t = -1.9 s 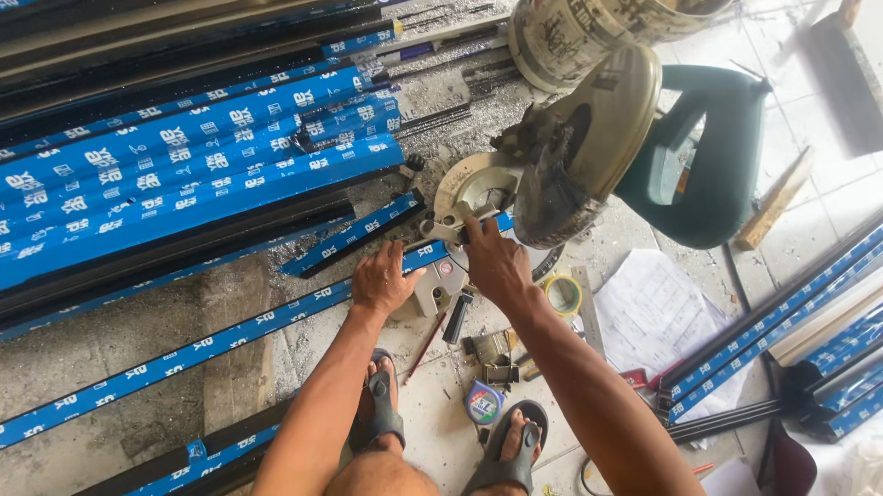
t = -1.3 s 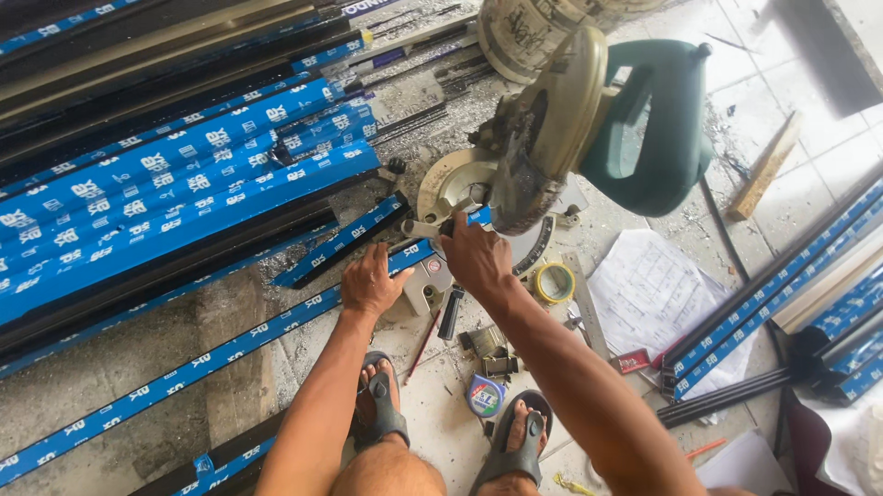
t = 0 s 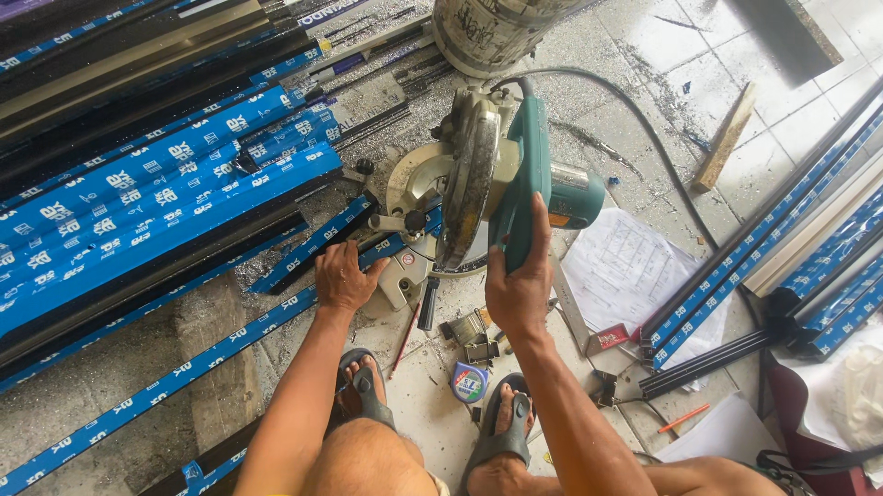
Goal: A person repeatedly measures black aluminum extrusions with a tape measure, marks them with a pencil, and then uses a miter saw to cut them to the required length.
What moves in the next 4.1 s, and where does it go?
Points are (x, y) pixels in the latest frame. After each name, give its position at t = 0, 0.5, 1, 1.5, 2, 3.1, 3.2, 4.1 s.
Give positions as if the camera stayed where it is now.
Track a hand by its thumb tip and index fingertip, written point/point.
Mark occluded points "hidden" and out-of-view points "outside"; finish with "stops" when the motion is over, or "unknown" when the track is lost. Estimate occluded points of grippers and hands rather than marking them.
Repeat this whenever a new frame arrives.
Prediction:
long black aluminum extrusion with blue film: (228, 347) (229, 347) (277, 319) (310, 301) (264, 329) (235, 344) (234, 345) (214, 357)
miter saw with teal handle: (497, 186) (495, 190) (500, 186) (504, 188) (498, 191) (490, 198) (488, 198) (503, 136)
right hand: (500, 257)/(544, 202) (499, 263)/(539, 209) (498, 262)/(539, 212) (500, 263)/(538, 213) (492, 268)/(530, 221) (480, 283)/(511, 251) (479, 284)/(509, 253) (540, 124)/(607, 26)

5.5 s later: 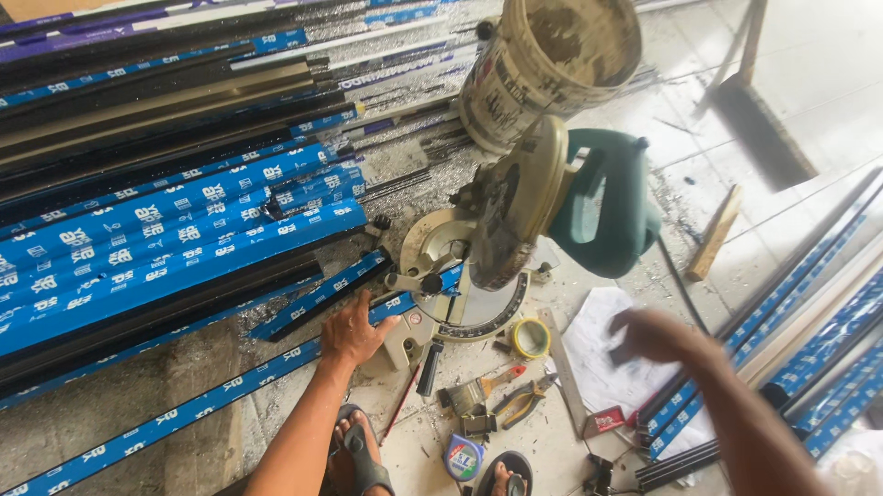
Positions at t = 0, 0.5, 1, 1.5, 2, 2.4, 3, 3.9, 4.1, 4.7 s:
long black aluminum extrusion with blue film: (241, 384) (249, 379) (217, 394) (215, 399) (202, 407) (189, 413) (172, 418) (205, 402) (197, 407) (221, 399)
miter saw with teal handle: (538, 207) (538, 207) (526, 216) (527, 226) (501, 256) (493, 263) (495, 267) (535, 215) stops
left hand: (395, 323)/(368, 299) (397, 321)/(368, 294) (397, 322)/(369, 294) (398, 325)/(372, 302) (397, 325)/(372, 304) (399, 323)/(375, 303) (391, 326)/(370, 302) (396, 329)/(371, 302) (396, 328)/(369, 302) (399, 342)/(365, 320)
right hand: (607, 360)/(607, 338) (656, 159)/(713, 88) (572, 235)/(620, 155) (574, 252)/(627, 176) (514, 340)/(571, 291) (503, 352)/(553, 315) (488, 367)/(532, 347) (422, 327)/(417, 297) (414, 296)/(432, 290) (422, 377)/(423, 385)

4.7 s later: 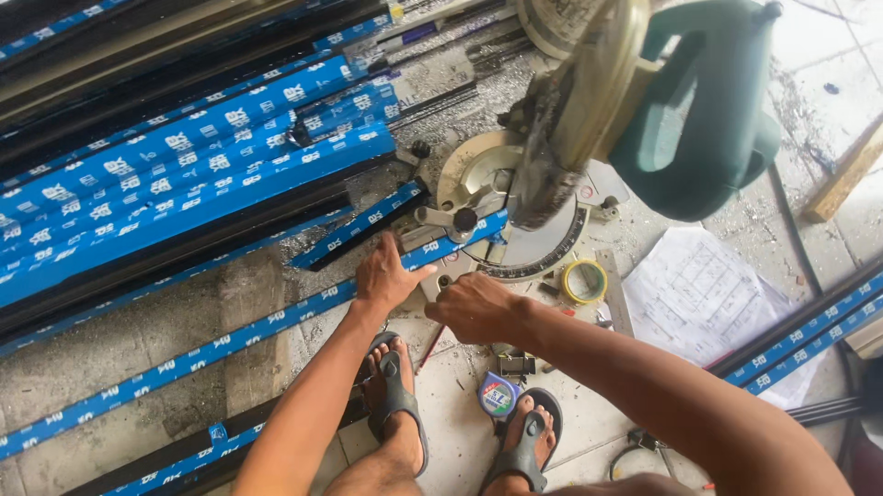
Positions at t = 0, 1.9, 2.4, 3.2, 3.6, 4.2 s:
long black aluminum extrusion with blue film: (262, 325) (562, 228) (564, 220) (419, 282) stops
right hand: (453, 318)/(454, 326) (511, 259)/(507, 232) (605, 216)/(607, 193) (582, 255)/(588, 241) (523, 376)/(524, 371) (491, 434)/(488, 371)

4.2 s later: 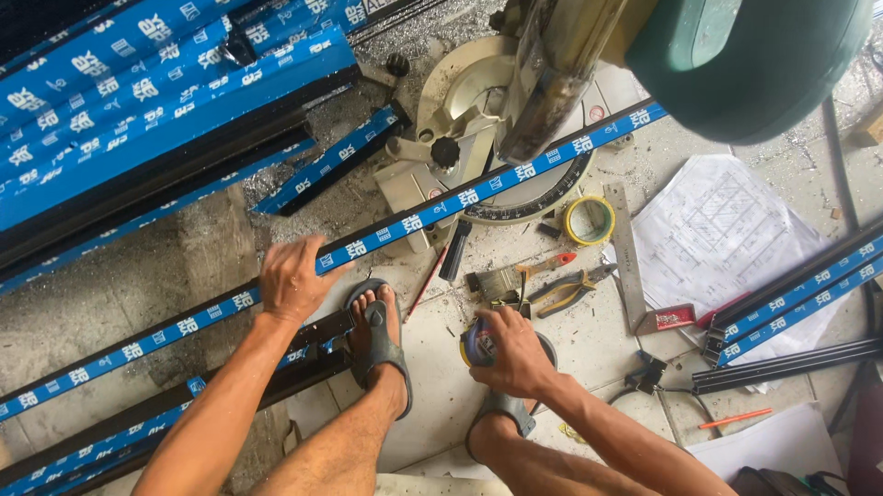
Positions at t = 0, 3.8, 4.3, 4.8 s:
long black aluminum extrusion with blue film: (407, 223) (611, 123) stops
yellow and blue tape measure: (480, 344) hidden hidden (372, 325)
red pencil: (425, 284) (690, 166) (696, 159) (655, 160)
right hand: (480, 381)/(478, 318) (669, 172)/(663, 163) (672, 163)/(667, 155) (638, 163)/(630, 164)

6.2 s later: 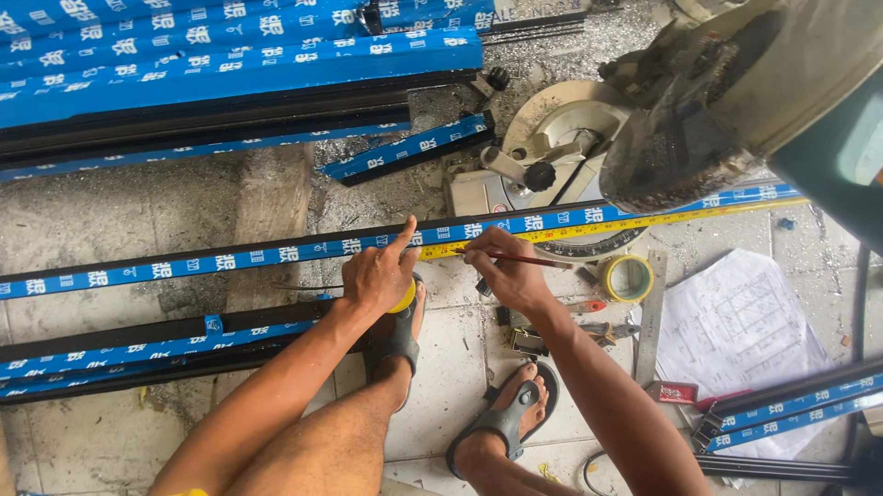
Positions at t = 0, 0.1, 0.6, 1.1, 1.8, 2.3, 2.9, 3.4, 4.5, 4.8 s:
long black aluminum extrusion with blue film: (400, 238) (394, 240) (372, 245) (368, 246) (366, 245) (364, 245) (362, 244) (361, 243) (360, 241) (379, 240)
yellow and blue tape measure: (400, 295) (399, 295) (359, 300) stops
red pencil: (521, 258) (503, 256) (477, 248) (464, 246) (463, 254) (458, 252) (458, 251) (458, 253) (541, 317) (597, 322)
left hand: (414, 259)/(416, 224) (414, 258)/(417, 226) (375, 261)/(375, 229) (377, 260)/(378, 228) (376, 258)/(377, 228) (377, 260)/(378, 229) (377, 259)/(378, 227) (378, 260)/(378, 228) (378, 260)/(378, 228) (383, 266)/(380, 228)
right hand: (462, 259)/(460, 253) (446, 255)/(437, 246) (436, 251)/(424, 244) (427, 255)/(418, 252) (424, 256)/(419, 254) (424, 257)/(417, 256) (422, 255)/(416, 253) (421, 255)/(414, 252) (507, 260)/(497, 246) (576, 292)/(567, 281)

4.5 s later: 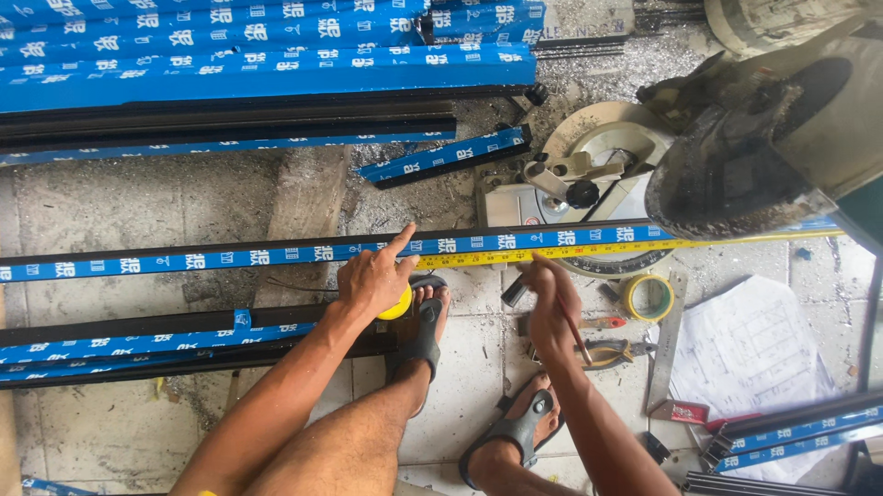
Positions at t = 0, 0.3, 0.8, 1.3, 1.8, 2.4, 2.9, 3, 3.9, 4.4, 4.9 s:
long black aluminum extrusion with blue film: (400, 245) (426, 246) (557, 255) (557, 255) (557, 255) (448, 251) (439, 252) (433, 250) (465, 252) (455, 227) (447, 210)
yellow and blue tape measure: (395, 300) (396, 304) (419, 351) (476, 359) (483, 363) stops
red pencil: (573, 331) (625, 339) (797, 363) (648, 379) (573, 382) (496, 385) (501, 377) (502, 375) (512, 360) stops
left hand: (413, 264)/(413, 232) (420, 270)/(417, 232) (465, 334)/(459, 356) (514, 335)/(491, 354) (504, 329)/(491, 326) (461, 239)/(436, 228) (453, 235)/(408, 257) (449, 240)/(429, 233) (423, 276)/(388, 248) (513, 236)/(467, 196) (516, 225)/(484, 184)
right hand: (541, 272)/(530, 258) (603, 308)/(593, 296) (758, 305)/(759, 295) (604, 331)/(578, 326) (498, 355)/(496, 325) (484, 366)/(485, 349) (514, 383)/(490, 342) (516, 382)/(494, 341) (522, 375)/(522, 351) (527, 383)/(530, 357) (714, 376)/(735, 356)

